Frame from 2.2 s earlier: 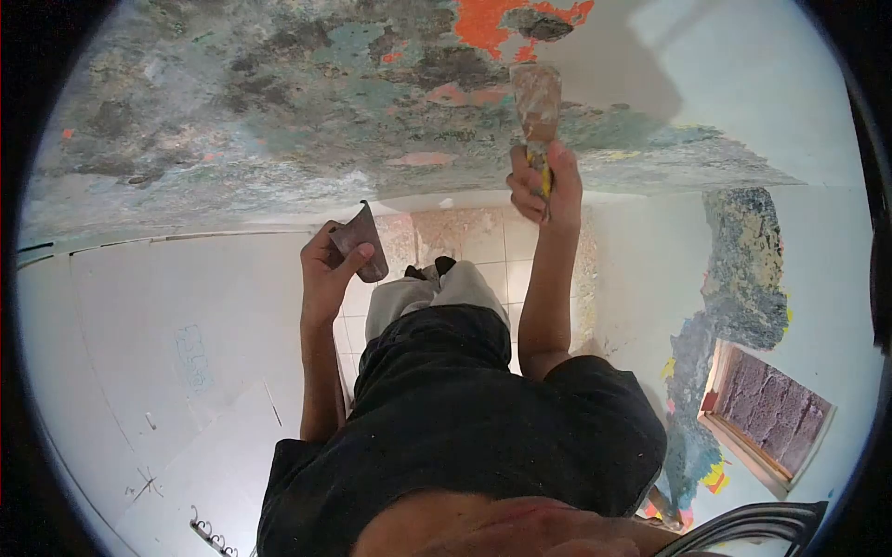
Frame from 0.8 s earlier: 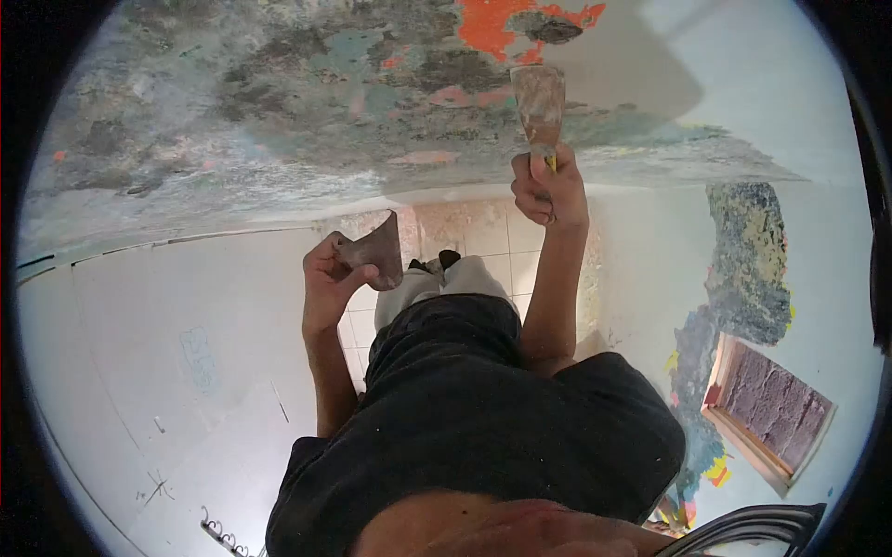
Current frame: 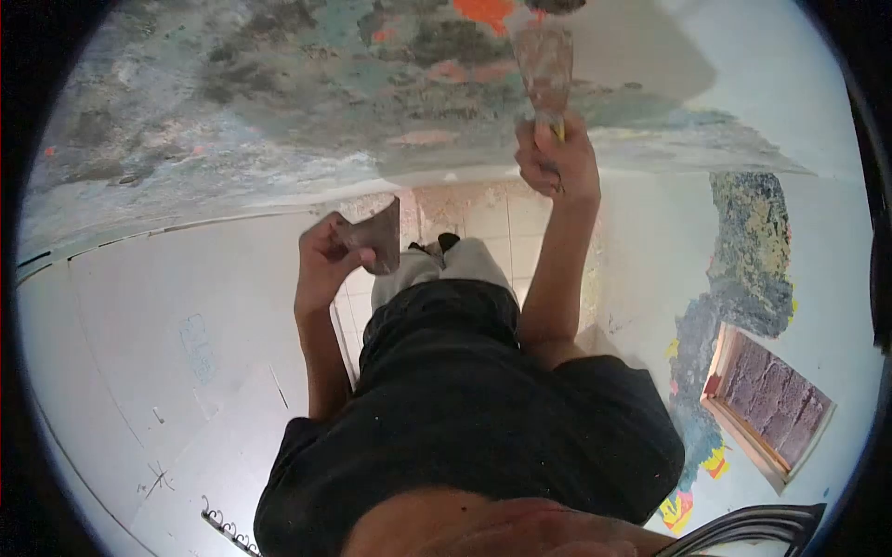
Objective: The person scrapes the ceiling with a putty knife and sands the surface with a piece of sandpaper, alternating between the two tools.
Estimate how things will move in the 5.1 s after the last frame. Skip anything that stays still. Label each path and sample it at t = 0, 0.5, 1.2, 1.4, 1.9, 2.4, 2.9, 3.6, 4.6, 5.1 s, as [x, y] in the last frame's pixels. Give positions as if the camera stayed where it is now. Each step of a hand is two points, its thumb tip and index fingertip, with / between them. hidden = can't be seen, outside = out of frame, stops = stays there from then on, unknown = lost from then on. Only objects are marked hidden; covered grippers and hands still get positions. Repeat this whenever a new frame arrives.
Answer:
putty knife with yellow handle: [548, 95] [556, 104] [563, 110] [558, 101] [565, 90] [568, 88] [566, 80] [570, 91] [570, 93] [559, 87]
brown piece of sandpaper: [375, 235] [358, 239] [349, 247] [351, 246] [358, 243] stops
left hand: [373, 246]/[355, 238] [358, 253]/[340, 246] [347, 261]/[329, 252] [348, 265]/[329, 253] [357, 261]/[341, 249] [359, 260]/[342, 250] [356, 263]/[338, 252] [353, 260]/[334, 250] [359, 264]/[341, 253] [353, 264]/[334, 255]
right hand: [536, 124]/[525, 115] [548, 129]/[535, 123] [549, 137]/[545, 136] [544, 133]/[541, 132] [556, 125]/[547, 126] [552, 131]/[547, 138] [550, 125]/[552, 135] [561, 122]/[548, 122] [562, 125]/[561, 143] [548, 123]/[543, 124]

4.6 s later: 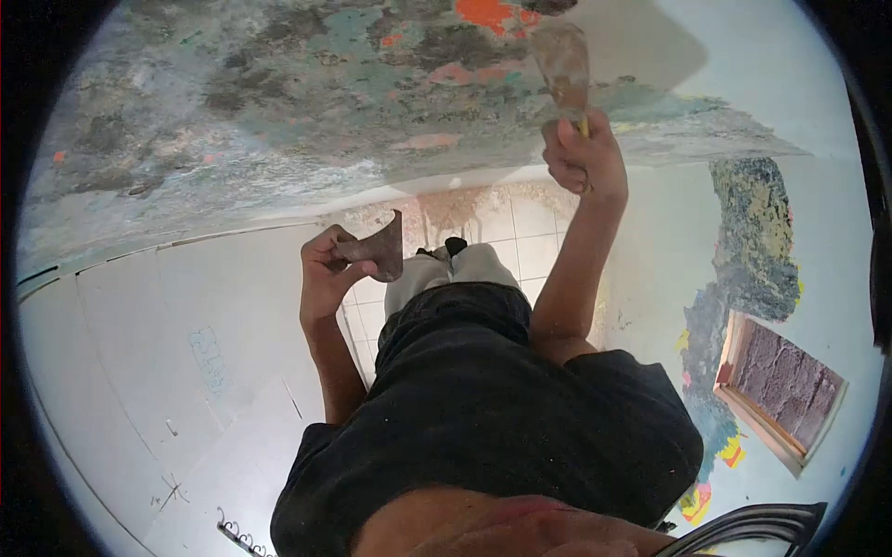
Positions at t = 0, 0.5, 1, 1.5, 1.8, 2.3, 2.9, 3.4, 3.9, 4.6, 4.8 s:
putty knife with yellow handle: [569, 88] [558, 82] [572, 89] [562, 81] [532, 66] [518, 63] [525, 121] [509, 104] [498, 80] [481, 90] [475, 96]
brown piece of sandpaper: [378, 246] [372, 248] [374, 249] [370, 252] [378, 251] [380, 249] [378, 252] [385, 260] [363, 265] [367, 273] [367, 277]
left hand: [374, 263]/[355, 253] [368, 264]/[349, 256] [373, 262]/[355, 251] [370, 272]/[351, 262] [378, 270]/[360, 259] [382, 269]/[363, 259] [376, 266]/[359, 256] [383, 275]/[366, 266] [364, 280]/[345, 271] [366, 288]/[349, 279] [365, 291]/[349, 282]
right hand: [563, 118]/[563, 136] [549, 117]/[545, 118] [563, 122]/[552, 114] [554, 113]/[547, 114] [525, 105]/[518, 105] [525, 115]/[510, 91] [517, 145]/[495, 138] [489, 132]/[518, 96] [464, 106]/[506, 69] [455, 108]/[500, 67] [451, 116]/[488, 72]

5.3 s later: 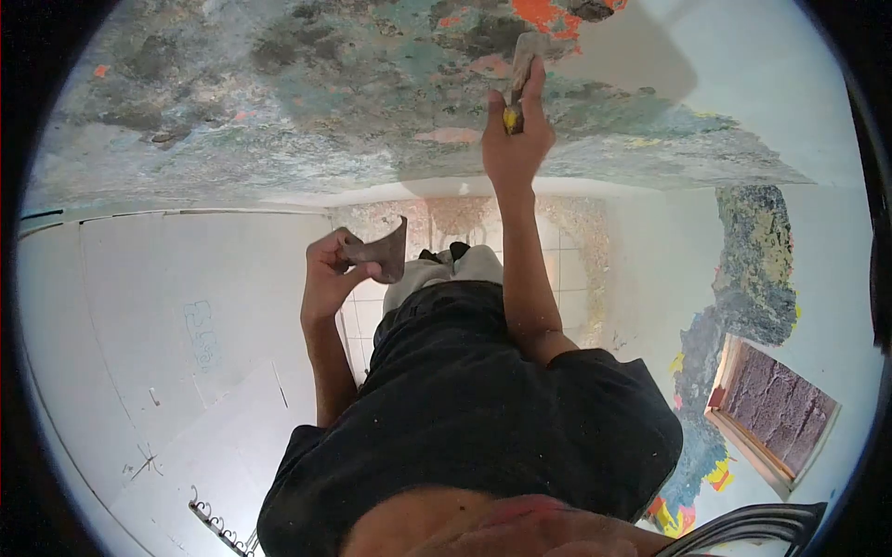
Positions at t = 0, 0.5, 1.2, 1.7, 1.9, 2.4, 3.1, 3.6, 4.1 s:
putty knife with yellow handle: [520, 81] [523, 84] [545, 73] [549, 73] [554, 70] [553, 67] [562, 68] [604, 108] [608, 66]
brown piece of sandpaper: [382, 251] [378, 241] [388, 232] [392, 234] [391, 238] stops
left hand: [381, 268]/[364, 257] [377, 259]/[358, 249] [386, 253]/[368, 245] [392, 250]/[370, 240] [388, 254]/[371, 245] [384, 251]/[363, 242] [383, 253]/[364, 243] [386, 248]/[368, 238] [381, 252]/[363, 244]
right hand: [495, 96]/[533, 64] [500, 104]/[540, 73] [519, 93]/[556, 62] [523, 95]/[563, 65] [527, 84]/[570, 54] [527, 84]/[572, 57] [526, 87]/[572, 56] [620, 125]/[579, 117] [604, 103]/[587, 75]

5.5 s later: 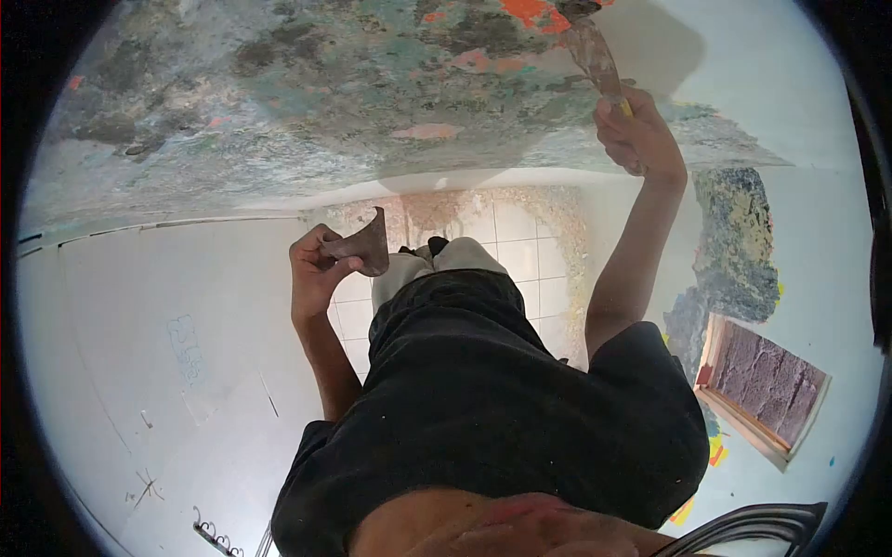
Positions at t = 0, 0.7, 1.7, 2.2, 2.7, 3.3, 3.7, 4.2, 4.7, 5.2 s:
putty knife with yellow handle: [602, 70] [599, 57] [622, 58] [605, 57] [605, 73] [600, 76] [607, 80] [606, 77] stops
brown piece of sandpaper: [362, 244] [359, 248] [362, 250] [368, 246] [372, 242] [382, 239] [381, 238] [381, 241] [380, 241] [393, 235]
left hand: [363, 259]/[343, 251] [358, 264]/[339, 254] [358, 264]/[340, 257] [364, 264]/[345, 255] [371, 258]/[352, 247] [380, 256]/[357, 245] [378, 254]/[357, 242] [377, 254]/[359, 243] [376, 256]/[357, 246] [390, 250]/[371, 238]
right hand: [602, 99]/[594, 103] [601, 89]/[594, 95] [604, 87]/[587, 65] [597, 85]/[584, 83] [605, 104]/[596, 101] [593, 102]/[590, 109] [597, 108]/[590, 106] [598, 105]/[591, 103] [599, 102]/[589, 92] [603, 100]/[590, 90]

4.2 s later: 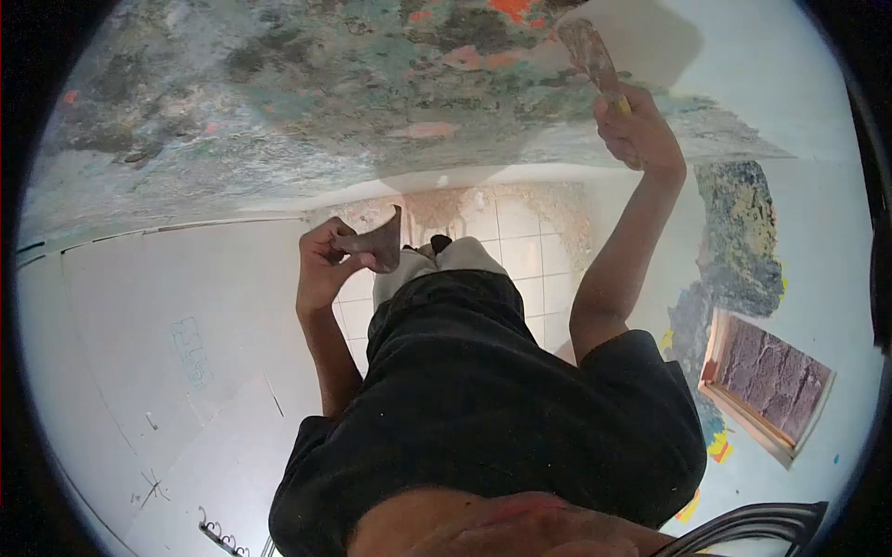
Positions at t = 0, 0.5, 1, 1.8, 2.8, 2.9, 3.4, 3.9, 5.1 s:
putty knife with yellow handle: [599, 70] [604, 65] [602, 65] [589, 59] [600, 70] [603, 72] [592, 65] [586, 67] [579, 87]
brown piece of sandpaper: [376, 241] [376, 242] [388, 235] [395, 235] [403, 233] [404, 232] [385, 241] [384, 238] [373, 235]
left hand: [373, 255]/[355, 244] [372, 257]/[353, 247] [386, 251]/[367, 238] [389, 250]/[372, 238] [396, 246]/[380, 232] [401, 248]/[385, 232] [381, 254]/[363, 241] [379, 248]/[359, 238] [368, 250]/[353, 237]
right hand: [592, 98]/[585, 97] [592, 95]/[583, 86] [597, 94]/[584, 84] [578, 93]/[567, 73] [594, 108]/[582, 94] [592, 108]/[584, 89] [584, 101]/[569, 86] [575, 97]/[565, 84] [566, 110]/[550, 83]

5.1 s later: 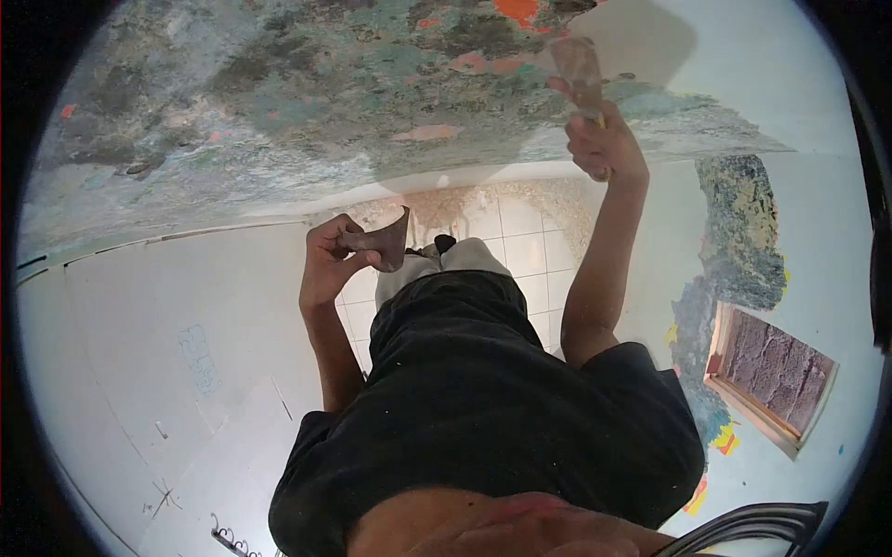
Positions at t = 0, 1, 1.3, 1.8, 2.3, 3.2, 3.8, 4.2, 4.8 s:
putty knife with yellow handle: [585, 91] [588, 79] [589, 78] [580, 66] [602, 57] [592, 53] [609, 57] [614, 56] [598, 56]
brown piece of sandpaper: [383, 241] [389, 239] [402, 243] [396, 243] [389, 243] [383, 248] stops
left hand: [380, 256]/[364, 243] [387, 255]/[369, 244] [398, 254]/[381, 243] [394, 258]/[377, 246] [384, 256]/[368, 245] [378, 262]/[360, 251] [375, 257]/[357, 245] [377, 253]/[360, 242] [375, 260]/[357, 250]
right hand: [573, 114]/[556, 87] [572, 107]/[558, 80] [574, 107]/[559, 77] [573, 101]/[560, 80] [600, 103]/[582, 75] [611, 99]/[588, 69] [610, 94]/[596, 71] [604, 98]/[591, 75] [596, 96]/[577, 70]

